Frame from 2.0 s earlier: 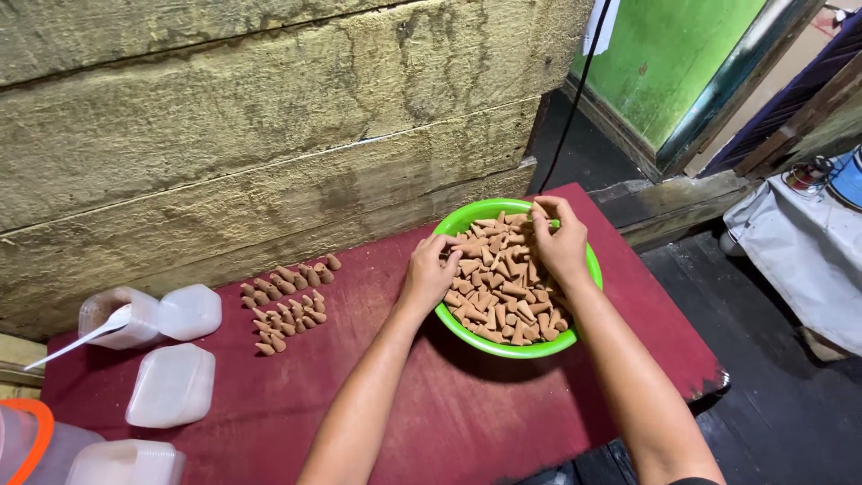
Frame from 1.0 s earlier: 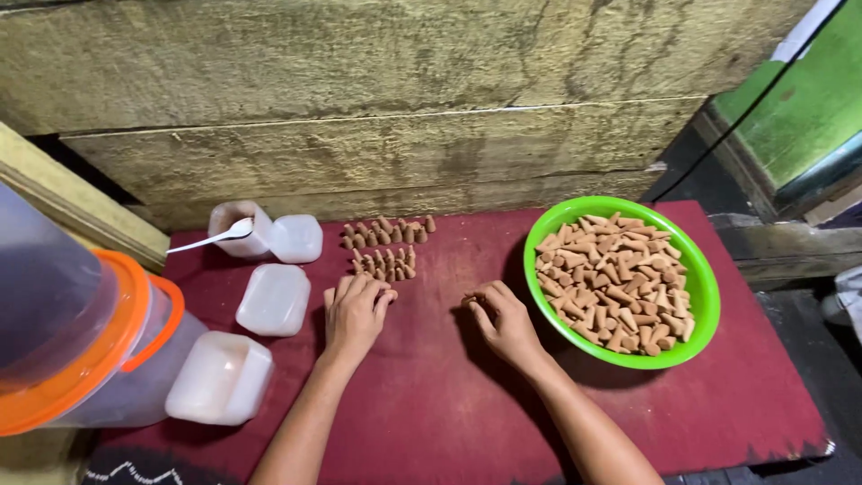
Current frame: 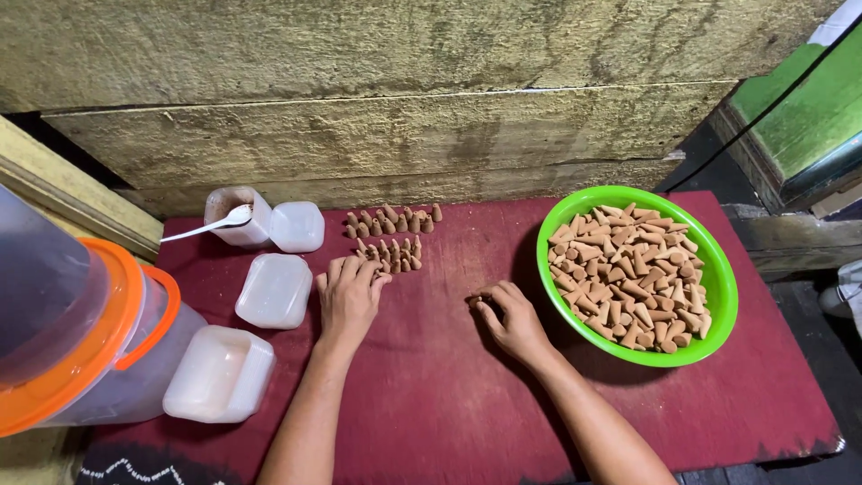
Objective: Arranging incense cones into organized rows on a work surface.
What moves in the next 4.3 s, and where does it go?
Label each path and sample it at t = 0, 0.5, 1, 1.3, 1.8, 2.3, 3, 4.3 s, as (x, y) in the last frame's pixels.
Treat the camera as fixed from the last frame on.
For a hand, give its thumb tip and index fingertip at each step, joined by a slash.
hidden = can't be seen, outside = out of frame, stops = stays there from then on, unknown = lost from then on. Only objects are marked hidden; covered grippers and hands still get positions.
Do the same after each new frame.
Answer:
brown incense cone: (473, 299) (432, 293) (389, 272) (391, 273) (396, 274) (396, 274) (396, 274) hidden
left hand: (386, 282)/(379, 271) (364, 262)/(364, 262) (353, 262)/(357, 262) (351, 263)/(356, 265) (360, 265)/(363, 263) (417, 288)/(428, 288) (430, 309)/(438, 305) (451, 265)/(456, 270)
right hand: (477, 304)/(472, 296) (439, 289)/(438, 284) (395, 275)/(396, 271) (397, 276)/(397, 272) (419, 290)/(427, 287) (657, 294)/(657, 289) (582, 269)/(591, 237) (709, 242)/(703, 244)

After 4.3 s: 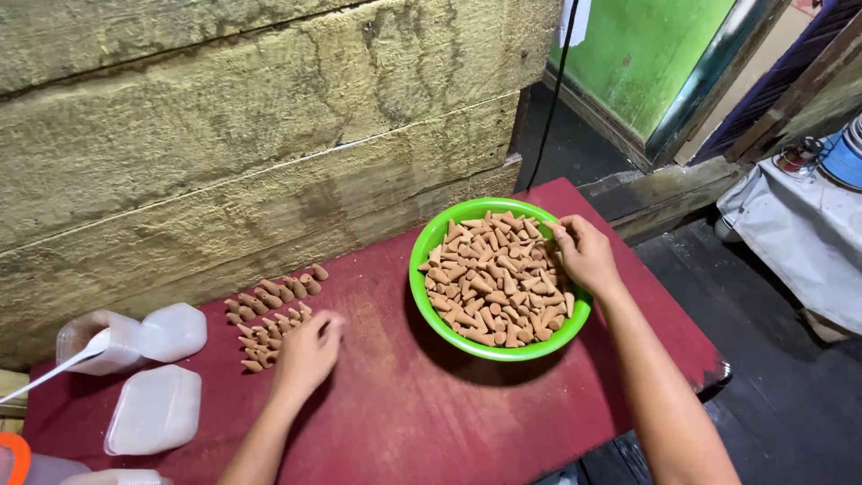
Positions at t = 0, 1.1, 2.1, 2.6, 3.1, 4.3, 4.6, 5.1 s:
brown incense cone: (551, 225) (550, 227) (556, 224) (561, 233) (558, 232) (465, 274) (349, 332) (319, 328)
brown incense cone: hidden hidden (520, 249) (403, 299) (311, 339) hidden hidden hidden
left hand: (337, 322)/(346, 325) (546, 251)/(540, 243) (520, 253)/(521, 250) (401, 299)/(401, 296) (310, 342)/(307, 338) (276, 337)/(278, 336) (270, 334)/(272, 334) (268, 335)/(271, 333)
right hand: (557, 229)/(556, 231) (555, 231)/(553, 226) (565, 228)/(557, 219) (558, 239)/(561, 226) (560, 237)/(561, 230) (472, 285)/(467, 268) (347, 346)/(349, 339) (326, 335)/(324, 327)

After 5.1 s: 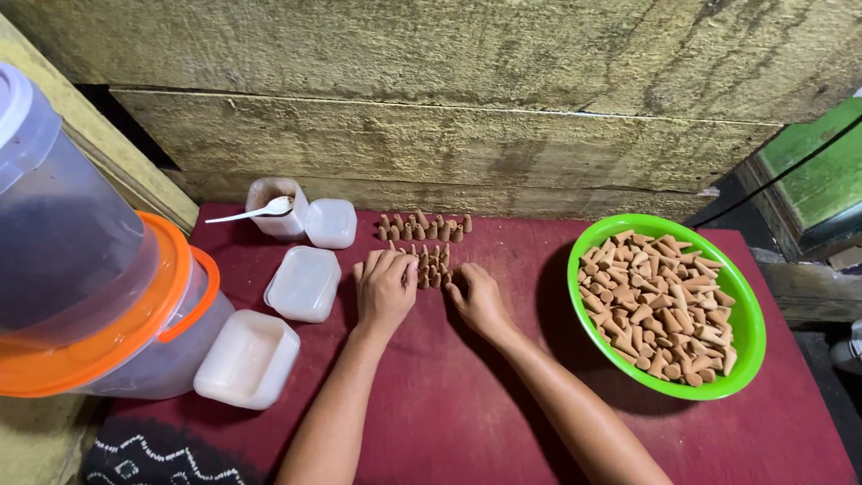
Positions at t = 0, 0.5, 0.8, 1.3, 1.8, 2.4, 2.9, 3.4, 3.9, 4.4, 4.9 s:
brown incense cone: hidden hidden hidden hidden hidden (728, 304) (736, 300) (735, 301) (696, 300) (540, 299) (417, 297)
brown incense cone: hidden hidden hidden hidden hidden hidden hidden (631, 288) (585, 284) (437, 320) (390, 295)
left hand: (414, 265)/(415, 264) (416, 264)/(415, 266) (426, 270)/(436, 265) (567, 266)/(577, 260) (579, 261)/(581, 257) (662, 367)/(692, 323) (619, 312)/(623, 294) (634, 294)/(639, 281) (582, 291)/(590, 278) (436, 325)/(442, 314) (389, 300)/(389, 295)
right hand: (450, 287)/(452, 279) (467, 290)/(469, 285) (572, 322)/(568, 313) (623, 283)/(629, 272) (615, 284)/(621, 270) (722, 315)/(731, 303) (729, 313)/(734, 296) (734, 312)/(734, 299) (709, 304)/(715, 291) (548, 302)/(540, 287) (422, 302)/(425, 297)

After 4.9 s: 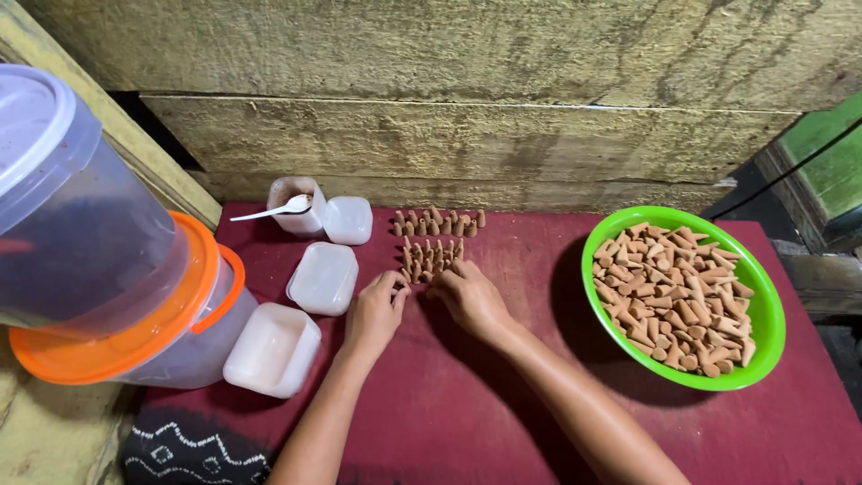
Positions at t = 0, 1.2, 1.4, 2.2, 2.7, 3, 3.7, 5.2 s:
brown incense cone: hidden hidden hidden hidden hidden hidden (709, 273) (695, 291)
left hand: (403, 292)/(403, 287) (396, 291)/(398, 282) (401, 291)/(393, 297) (624, 309)/(629, 294) (676, 274)/(682, 257) (667, 273)/(667, 267) (634, 250)/(655, 237) (592, 302)/(599, 288)
right hand: (435, 293)/(437, 288) (422, 286)/(426, 283) (442, 303)/(455, 302) (688, 350)/(705, 313) (711, 260)/(711, 243) (698, 245)/(693, 244) (717, 271)/(717, 268) (723, 294)/(718, 283)

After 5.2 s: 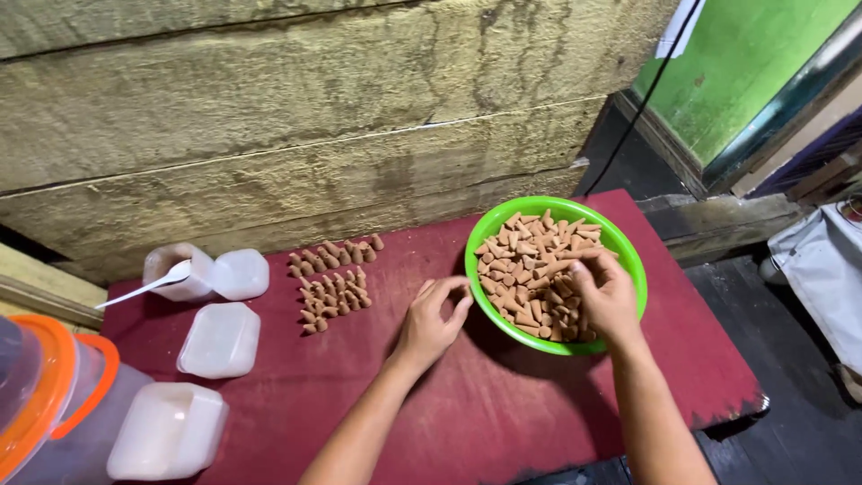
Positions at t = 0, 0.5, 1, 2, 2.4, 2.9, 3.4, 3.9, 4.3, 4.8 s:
brown incense cone: (558, 267) (393, 323) (343, 310) (340, 314) (346, 319) stops
brown incense cone: (466, 290) (351, 340) (331, 318) (328, 317) (331, 320) stops
left hand: (469, 299)/(471, 285) (353, 343)/(353, 334) (333, 326)/(330, 320) (331, 322)/(328, 316) (337, 318)/(326, 330) (434, 285)/(446, 276) (492, 251)/(482, 248) (513, 256)/(515, 248) (522, 251)/(523, 245) (565, 234)/(568, 231)
right hand: (580, 263)/(575, 255) (397, 323)/(396, 317) (349, 317)/(353, 312) (347, 319)/(348, 310) (396, 340)/(415, 341) (555, 347)/(541, 333) (640, 297)/(629, 290) (588, 254)/(574, 241) (585, 246)/(588, 244) (611, 255)/(609, 250)

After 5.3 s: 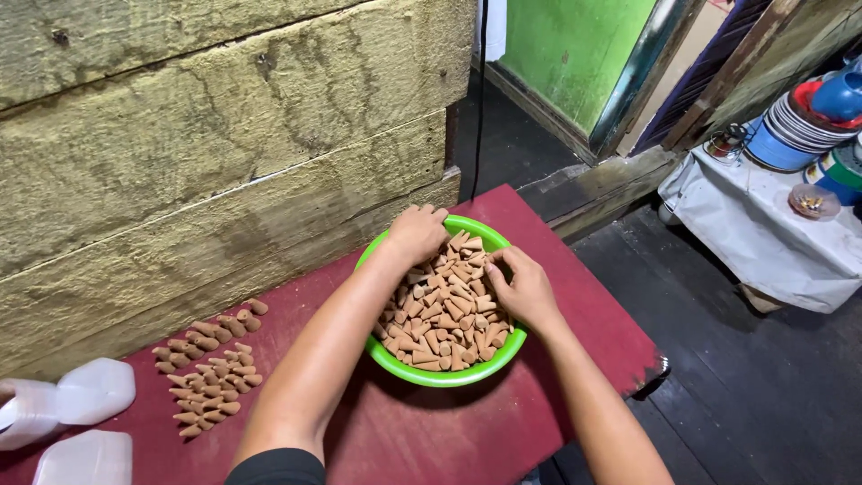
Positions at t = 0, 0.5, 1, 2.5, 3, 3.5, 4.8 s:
brown incense cone: (483, 260) (483, 259) (481, 263) (265, 385) (235, 390) (236, 388) (237, 404)
brown incense cone: hidden hidden hidden (227, 395) (240, 392) (241, 390) (225, 412)
left hand: (443, 238)/(438, 236) (422, 245)/(426, 240) (424, 242)/(426, 236) (226, 398)/(219, 393) (238, 397)/(234, 395) (243, 398)/(236, 391) (300, 358)/(309, 336)
right hand: (489, 266)/(487, 262) (488, 266)/(488, 260) (489, 266)/(489, 260) (286, 389)/(285, 378) (260, 387)/(257, 378) (256, 388)/(255, 380) (528, 315)/(535, 289)

